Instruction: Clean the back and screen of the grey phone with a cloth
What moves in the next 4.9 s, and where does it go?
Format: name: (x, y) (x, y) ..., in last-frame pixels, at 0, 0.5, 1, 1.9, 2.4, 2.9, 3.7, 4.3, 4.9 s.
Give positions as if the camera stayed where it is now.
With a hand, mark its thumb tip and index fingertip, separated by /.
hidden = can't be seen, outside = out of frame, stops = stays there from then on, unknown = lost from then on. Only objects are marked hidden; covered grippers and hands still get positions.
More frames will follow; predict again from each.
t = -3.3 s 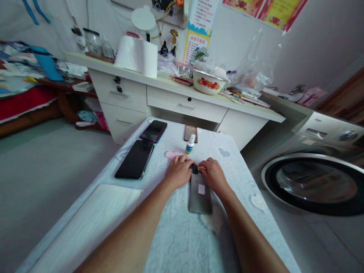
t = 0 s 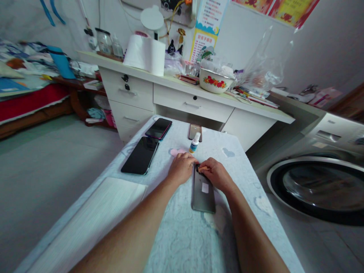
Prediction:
small orange cloth: (202, 169) (202, 167) (200, 165) (204, 173) (205, 166) (205, 165) (203, 178) (200, 173) (199, 184)
right hand: (203, 170)/(199, 171) (201, 167)/(197, 167) (200, 165)/(196, 165) (204, 174)/(202, 174) (205, 166)/(202, 166) (204, 165)/(202, 166) (204, 179)/(199, 180) (199, 173)/(195, 174) (198, 185)/(194, 187)

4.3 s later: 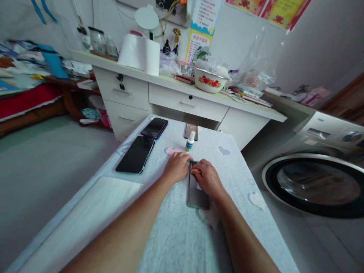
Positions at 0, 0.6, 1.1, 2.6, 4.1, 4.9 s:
small orange cloth: (195, 171) (194, 181) (196, 171) (198, 178) (195, 190) (193, 192)
right hand: (194, 171)/(191, 172) (193, 183)/(190, 185) (195, 171)/(192, 172) (199, 178)/(194, 181) (196, 191)/(193, 195) (192, 192)/(189, 196)

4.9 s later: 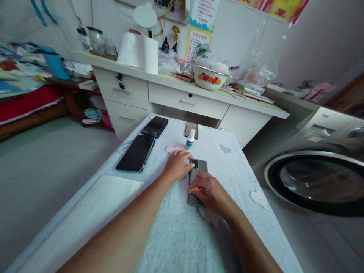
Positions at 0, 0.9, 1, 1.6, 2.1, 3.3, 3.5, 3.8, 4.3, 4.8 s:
small orange cloth: (193, 190) (198, 189) (197, 190) (197, 190) (197, 192) (202, 166) (202, 165) (202, 166) (202, 169) (200, 161)
right hand: (192, 190)/(190, 194) (199, 190)/(197, 185) (199, 190)/(199, 191) (200, 188)/(200, 193) (200, 192)/(197, 196) (203, 166)/(202, 169) (202, 165)/(201, 167) (203, 165)/(201, 167) (203, 170)/(198, 172) (201, 161)/(197, 162)

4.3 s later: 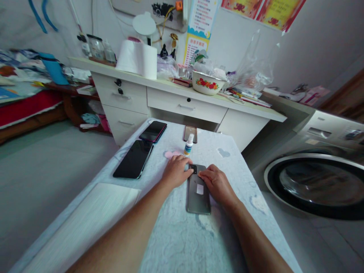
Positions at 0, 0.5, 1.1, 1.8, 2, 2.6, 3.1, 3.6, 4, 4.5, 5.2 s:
small orange cloth: (201, 174) (200, 166) (199, 175) (199, 166) (199, 166) (200, 165) (195, 163) (199, 167) (199, 176) (200, 166) (204, 172)
right hand: (202, 175)/(197, 178) (200, 166)/(196, 167) (201, 175)/(196, 177) (199, 166)/(196, 166) (200, 165)/(197, 166) (201, 165)/(197, 166) (195, 164)/(193, 165) (200, 168)/(196, 169) (201, 175)/(196, 178) (201, 167)/(197, 166) (207, 172)/(202, 173)

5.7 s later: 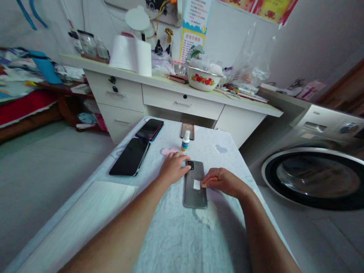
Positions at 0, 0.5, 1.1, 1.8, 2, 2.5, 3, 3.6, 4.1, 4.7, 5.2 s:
small orange cloth: (204, 184) (202, 167) (196, 165) (192, 175) (189, 172) (195, 173) (194, 183) (195, 177) (198, 167) (199, 186) (201, 190)
right hand: (205, 184)/(202, 187) (205, 167)/(200, 167) (198, 165)/(193, 167) (193, 173)/(188, 175) (189, 172)/(184, 174) (198, 172)/(193, 174) (197, 181)/(192, 186) (198, 175)/(192, 179) (200, 168)/(195, 170) (203, 184)/(196, 189) (205, 188)/(199, 192)

